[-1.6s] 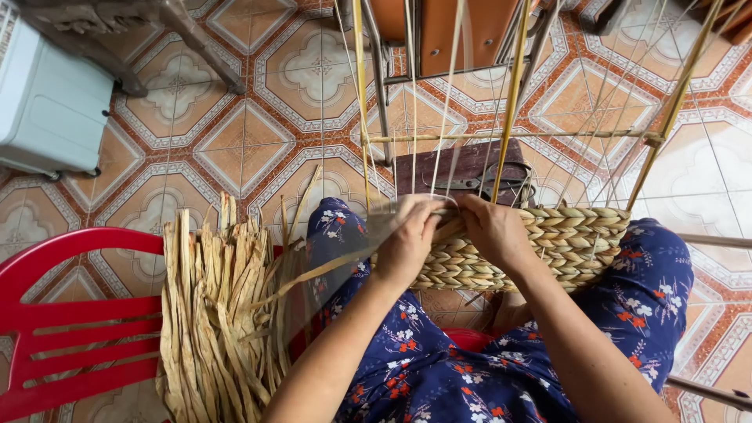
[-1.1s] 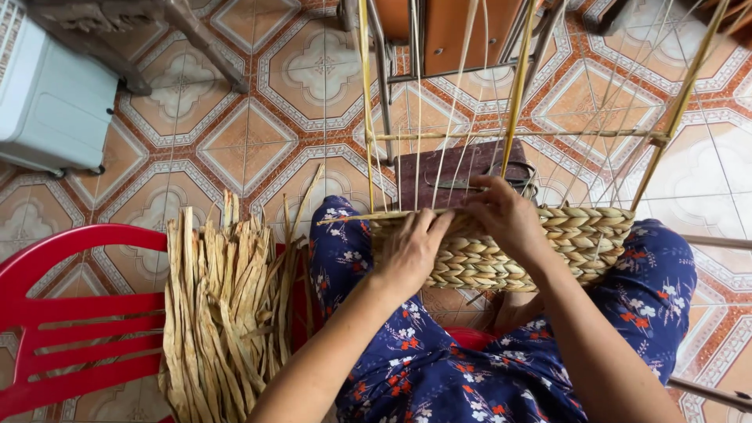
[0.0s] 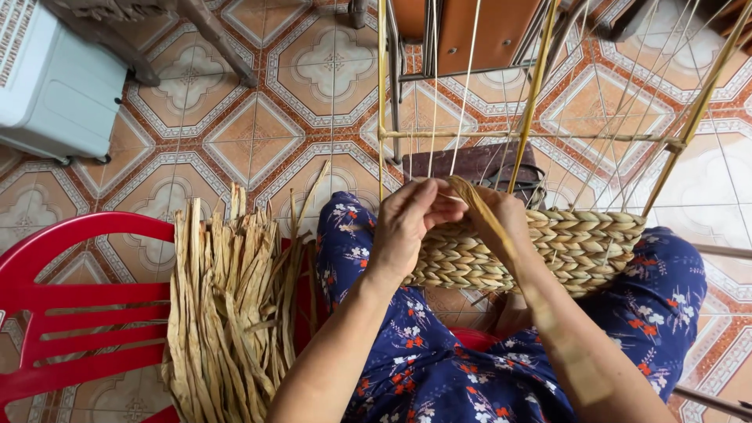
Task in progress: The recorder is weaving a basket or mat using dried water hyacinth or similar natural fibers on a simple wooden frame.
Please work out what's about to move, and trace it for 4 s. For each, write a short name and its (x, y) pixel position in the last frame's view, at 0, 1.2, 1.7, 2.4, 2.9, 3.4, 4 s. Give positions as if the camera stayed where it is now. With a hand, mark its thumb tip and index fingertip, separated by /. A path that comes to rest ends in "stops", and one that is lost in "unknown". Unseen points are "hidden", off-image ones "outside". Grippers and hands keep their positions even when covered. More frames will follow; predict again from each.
woven basket on wooden frame: (526, 250) (523, 253) (520, 254) (519, 253) (491, 251) (487, 242) (513, 247)
dried water hyacinth strand: (493, 229) (335, 206) (335, 218) (331, 254) (388, 251) (388, 247) hidden
dried water hyacinth strand: hidden (358, 223) (435, 179) (371, 213) (411, 210) (405, 206) hidden
dried water hyacinth strand: hidden hidden hidden hidden hidden (170, 261) (285, 233)
left hand: (437, 193)/(454, 199) (437, 212)/(440, 198) (440, 203)/(434, 202) (408, 210)/(400, 213) (228, 202)/(217, 201) (126, 159)/(125, 152) (420, 211)/(426, 196)
right hand: (471, 206)/(464, 197) (495, 187)/(486, 193) (450, 208)/(451, 201) (449, 202)/(458, 197) (490, 207)/(482, 198) (498, 208)/(489, 204) (456, 204)/(456, 185)

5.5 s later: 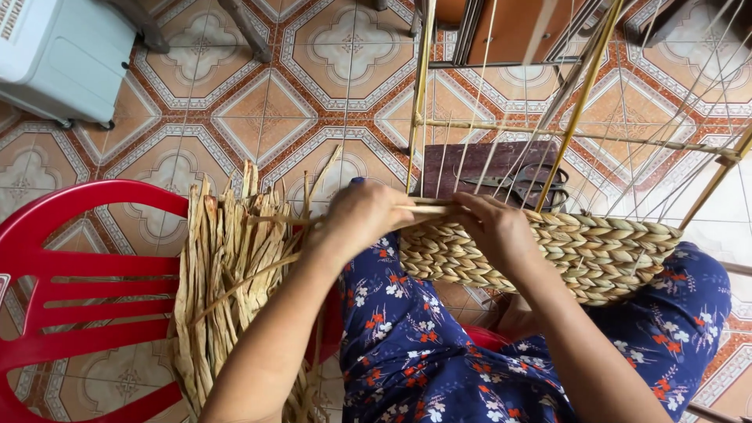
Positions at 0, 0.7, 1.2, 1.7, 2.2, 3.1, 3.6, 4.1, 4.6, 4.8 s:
dried water hyacinth strand: (294, 221) (402, 120) (400, 114) (398, 107) (380, 225) (420, 246) (345, 267) (387, 130) (399, 185) (334, 191)
dried water hyacinth strand: (276, 266) (366, 131) (359, 133) (312, 235) (347, 75) (288, 220) (291, 215) (276, 189) (302, 272) (291, 298)
left hand: (414, 216)/(411, 215) (441, 176)/(459, 188) (435, 211)/(428, 197) (421, 216)/(419, 206) (420, 237)/(416, 232) (407, 206)/(399, 203) (428, 232)/(417, 209) (441, 205)/(419, 199) (435, 221)/(439, 215) (413, 198)/(394, 170)
right hand: (456, 212)/(455, 197) (476, 191)/(473, 190) (459, 194)/(465, 194) (438, 211)/(436, 194) (452, 196)/(456, 188) (441, 197)/(444, 190) (469, 180)/(471, 184) (429, 197)/(435, 189) (435, 194)/(431, 194) (429, 196)/(424, 194)

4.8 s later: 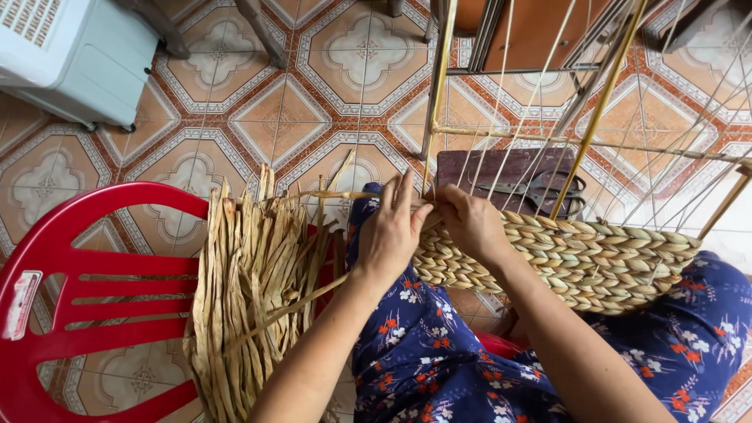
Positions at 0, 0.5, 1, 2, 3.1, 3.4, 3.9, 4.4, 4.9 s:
dried water hyacinth strand: (347, 195) (346, 210) (322, 204) (393, 244) (353, 252) (329, 197) (388, 191) (454, 184) (448, 256)
dried water hyacinth strand: (303, 301) (304, 291) (328, 175) (494, 99) (307, 189) (317, 151) (325, 170) (368, 164) (405, 269)
left hand: (425, 202)/(406, 174) (409, 218)/(425, 199) (422, 204)/(405, 198) (391, 175)/(396, 185) (421, 220)/(423, 220) (402, 197)/(408, 200) (420, 197)/(423, 194) (421, 207)/(420, 215) (416, 205)/(422, 196)
right hand: (441, 201)/(436, 199) (446, 195)/(448, 196) (417, 205)/(422, 196) (436, 185)/(434, 185) (403, 210)/(422, 199) (391, 179)/(401, 176) (444, 196)/(440, 179) (446, 201)/(446, 180) (439, 240)/(438, 234)

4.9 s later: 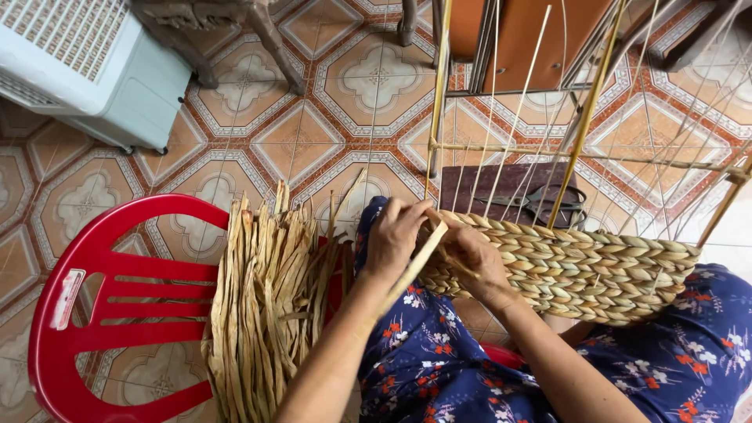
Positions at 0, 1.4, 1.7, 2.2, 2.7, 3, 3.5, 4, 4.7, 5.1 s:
dried water hyacinth strand: (452, 261) (462, 276) (442, 273) (511, 208) (513, 225) (514, 235) (474, 223) (490, 253) (513, 299) (486, 262)
dried water hyacinth strand: (411, 273) (514, 233) (565, 241) (592, 241) (572, 267) (560, 282) (584, 277) hidden hidden (585, 168)
left hand: (422, 213)/(428, 203) (441, 199)/(446, 202) (431, 222)/(451, 213) (447, 219)/(450, 213) (449, 205)/(451, 211) (459, 205)/(464, 205) (458, 204)/(460, 199) (453, 209)/(459, 204) (456, 205)/(459, 205) (471, 217)/(475, 218)
right hand: (444, 245)/(443, 240) (506, 239)/(517, 233) (477, 266)/(468, 255) (499, 212)/(488, 203) (453, 231)/(455, 226) (493, 228)/(504, 224) (504, 244)/(494, 227) (476, 204)/(484, 214) (523, 195)/(508, 197) (520, 224)/(515, 195)

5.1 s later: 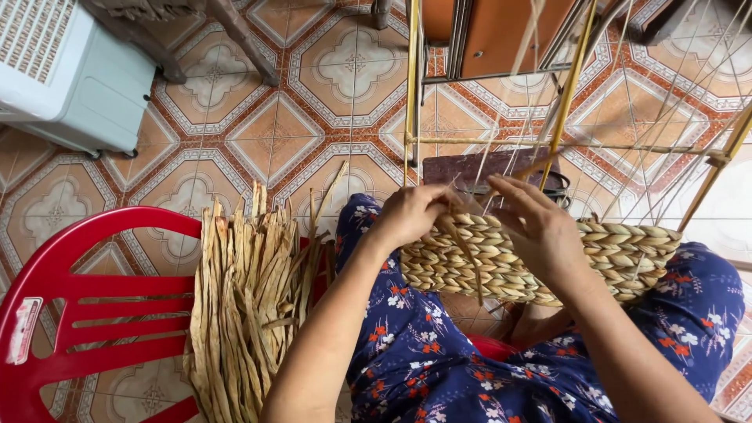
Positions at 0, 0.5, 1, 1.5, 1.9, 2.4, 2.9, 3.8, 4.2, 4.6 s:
woven basket on wooden frame: (538, 258) (539, 258) (541, 264) (536, 259) (547, 260) (528, 246) (524, 251) (538, 258) stops
dried water hyacinth strand: (468, 253) (473, 248) (477, 206) (533, 298) (517, 268) stops
dried water hyacinth strand: (558, 153) (501, 222) (502, 220) (502, 219) (503, 217) (544, 220) (536, 218) hidden hidden hidden
dried water hyacinth strand: hidden hidden hidden hidden hidden hidden (261, 301) (353, 311) (556, 255) (533, 224)
left hand: (449, 208)/(454, 208) (429, 197)/(430, 195) (458, 210)/(456, 206) (457, 205)/(460, 206) (460, 195)/(466, 188) (265, 247)/(261, 238) (279, 271)/(278, 271) (440, 247)/(440, 245) (392, 280)/(398, 275) (446, 220)/(446, 209)
right hand: (496, 215)/(490, 184) (492, 235)/(503, 214) (489, 207)/(482, 185) (485, 214)/(494, 197) (513, 225)/(530, 225) (577, 237)/(576, 241) (576, 236)/(576, 241) (468, 262)/(461, 230) (690, 225)/(672, 227) (670, 232)/(666, 233)

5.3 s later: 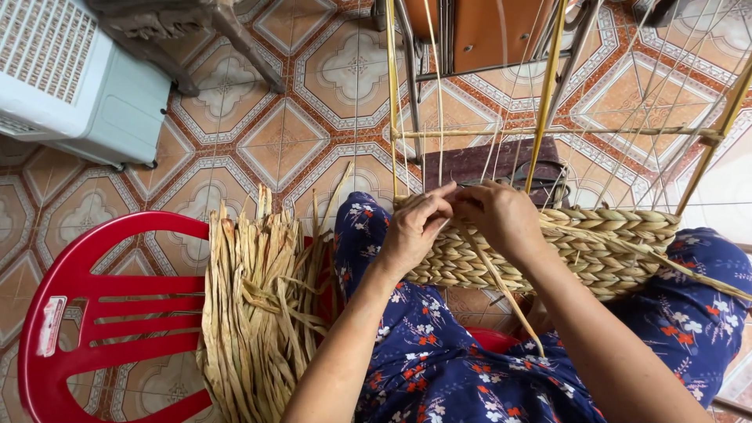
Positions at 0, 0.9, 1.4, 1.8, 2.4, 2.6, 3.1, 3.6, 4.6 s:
dried water hyacinth strand: (503, 288) (527, 189) (494, 221) (498, 228) (584, 266) (572, 266) (547, 265) (525, 273) (564, 186)
dried water hyacinth strand: (617, 244) (632, 269) (649, 279) (641, 280) (644, 225) (588, 196) (635, 212) (641, 249) (645, 254)
left hand: (450, 216)/(447, 213) (461, 203)/(458, 199) (474, 202)/(482, 202) (449, 192)/(449, 189) (485, 204)/(479, 208) (474, 204)/(473, 202) (478, 197)/(479, 198) (488, 197)/(496, 195) (484, 197)/(484, 197)
right hand: (460, 205)/(462, 200) (484, 197)/(485, 185) (509, 217)/(524, 197) (518, 226)/(532, 214) (502, 203)/(505, 190) (494, 217)/(506, 218) (513, 212)/(500, 201) (514, 210)/(530, 213) (510, 197)/(511, 195)

